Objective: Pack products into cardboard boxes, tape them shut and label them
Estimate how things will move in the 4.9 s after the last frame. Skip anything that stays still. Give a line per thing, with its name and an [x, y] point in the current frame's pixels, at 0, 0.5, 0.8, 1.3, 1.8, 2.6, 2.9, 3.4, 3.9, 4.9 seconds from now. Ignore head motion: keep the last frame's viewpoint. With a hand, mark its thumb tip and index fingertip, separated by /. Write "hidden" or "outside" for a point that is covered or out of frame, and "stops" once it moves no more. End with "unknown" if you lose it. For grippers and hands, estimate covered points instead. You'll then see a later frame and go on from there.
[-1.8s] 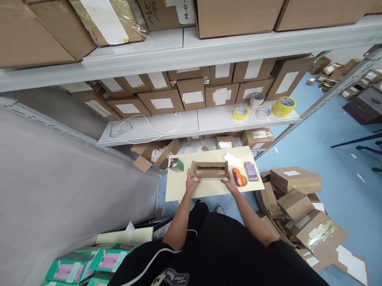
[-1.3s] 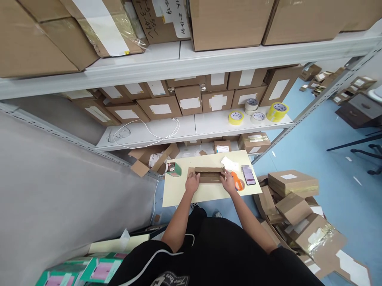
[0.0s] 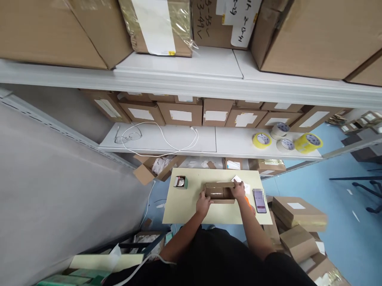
small brown cardboard box: [220, 193] [218, 195] [220, 208] [202, 258] outside outside outside outside outside outside
left hand: [212, 201]/[210, 201] [210, 204]/[209, 204] [211, 224]/[211, 223] outside outside outside outside outside outside outside
right hand: [230, 188]/[234, 181] [228, 184]/[233, 179] [227, 186]/[233, 177] [199, 221]/[203, 200] outside outside outside outside outside outside

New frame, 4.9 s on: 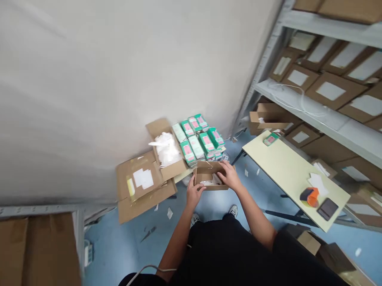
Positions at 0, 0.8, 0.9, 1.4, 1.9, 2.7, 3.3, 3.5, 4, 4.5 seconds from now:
small brown cardboard box: [211, 176] [300, 165] [301, 163] [296, 149] [293, 147] [293, 147] [292, 152] [291, 153] [296, 157] [275, 166]
green product box: [270, 139] [270, 139] [270, 139] [270, 139] [269, 134] [279, 142] [284, 160] [282, 159] [283, 162] [261, 170]
white packing paper piece: [212, 181] [374, 159] [370, 154] [329, 120] [317, 108] [317, 108] hidden hidden hidden hidden
left hand: [204, 187]/[204, 186] [278, 167]/[278, 167] [279, 164]/[279, 164] [275, 152]/[278, 151] [276, 128]/[273, 123] [277, 126]/[278, 123] [280, 152]/[282, 147] [275, 157]/[278, 153] [276, 159]/[277, 160] [258, 172]/[259, 173]
right hand: [219, 173]/[218, 163] [314, 175]/[322, 168] [315, 174]/[324, 167] [300, 145]/[303, 144] [282, 129]/[278, 129] [296, 139]/[297, 141] [308, 156]/[313, 161] [303, 157]/[309, 161] [304, 166]/[313, 162] [292, 174]/[297, 165]

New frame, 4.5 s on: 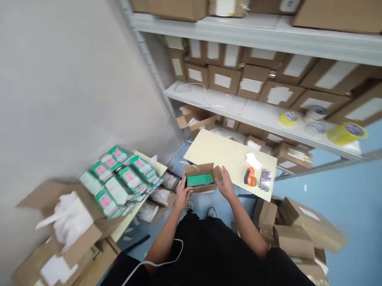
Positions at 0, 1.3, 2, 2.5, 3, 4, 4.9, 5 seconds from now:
small brown cardboard box: [200, 179] [89, 273] [89, 273] [116, 250] [171, 198] [213, 153] [214, 156] [215, 157]
green product box: [200, 180] [121, 245] [122, 245] [138, 233] [178, 192] [215, 158] stops
white packing paper piece: hidden [68, 233] [61, 239] [118, 242] [169, 194] [211, 152] [214, 156] [215, 156]
left hand: [191, 190]/[193, 189] outside/[100, 281] outside/[102, 280] [120, 268]/[125, 260] [169, 211]/[172, 207] [205, 161]/[209, 160] [202, 156]/[201, 150] [204, 160]/[205, 152]
right hand: [216, 178]/[218, 167] [72, 250]/[66, 232] [72, 245]/[70, 240] [132, 251]/[127, 239] [180, 204]/[176, 188] [216, 164]/[221, 154] [210, 163]/[215, 158] [215, 164]/[220, 158]

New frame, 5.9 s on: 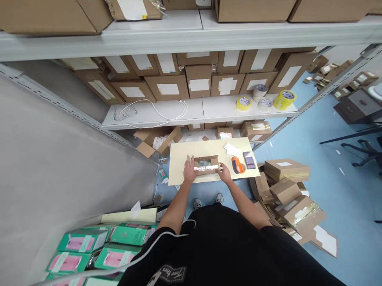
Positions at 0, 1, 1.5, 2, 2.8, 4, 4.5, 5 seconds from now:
small brown cardboard box: [206, 165] [216, 160] stops
orange and blue tape dispenser: [238, 164] [235, 163] [234, 164] [230, 156] [224, 161] [221, 161] stops
left hand: [197, 170]/[193, 157] [215, 166]/[208, 159] [213, 167]/[207, 159] [213, 167]/[208, 159] [216, 152]/[216, 152] [195, 158]/[197, 159] unknown
right hand: [217, 169]/[219, 163] [236, 167]/[237, 162] [232, 168]/[234, 165] [234, 159]/[233, 159] [228, 165]/[226, 163] [225, 161]/[227, 162] [224, 160]/[224, 160] [224, 159]/[225, 160]

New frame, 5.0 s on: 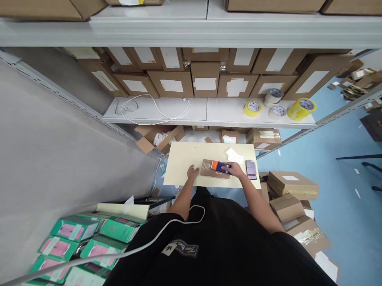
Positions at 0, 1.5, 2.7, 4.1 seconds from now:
small brown cardboard box: [214, 169] [209, 167] [224, 168] [214, 165]
orange and blue tape dispenser: [220, 167] [230, 167] [227, 165] [214, 164]
right hand: [222, 167]/[223, 168] [230, 165]/[236, 167] [226, 162]/[233, 166] [215, 163]/[220, 163]

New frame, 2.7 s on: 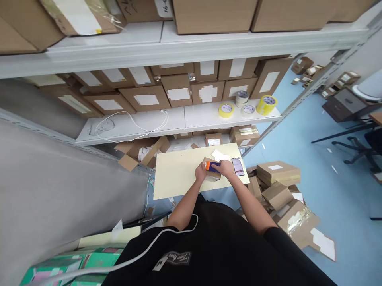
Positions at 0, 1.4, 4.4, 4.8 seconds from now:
small brown cardboard box: [211, 170] [202, 170] [201, 161] [199, 158]
orange and blue tape dispenser: [213, 166] [203, 169] [222, 172] [222, 172]
left hand: [203, 162]/[205, 163] [192, 164]/[190, 163] [195, 165]/[185, 157] [196, 165]/[194, 159]
right hand: [212, 164]/[219, 166] [202, 167]/[208, 166] [214, 162]/[211, 161] [217, 157]/[216, 153]

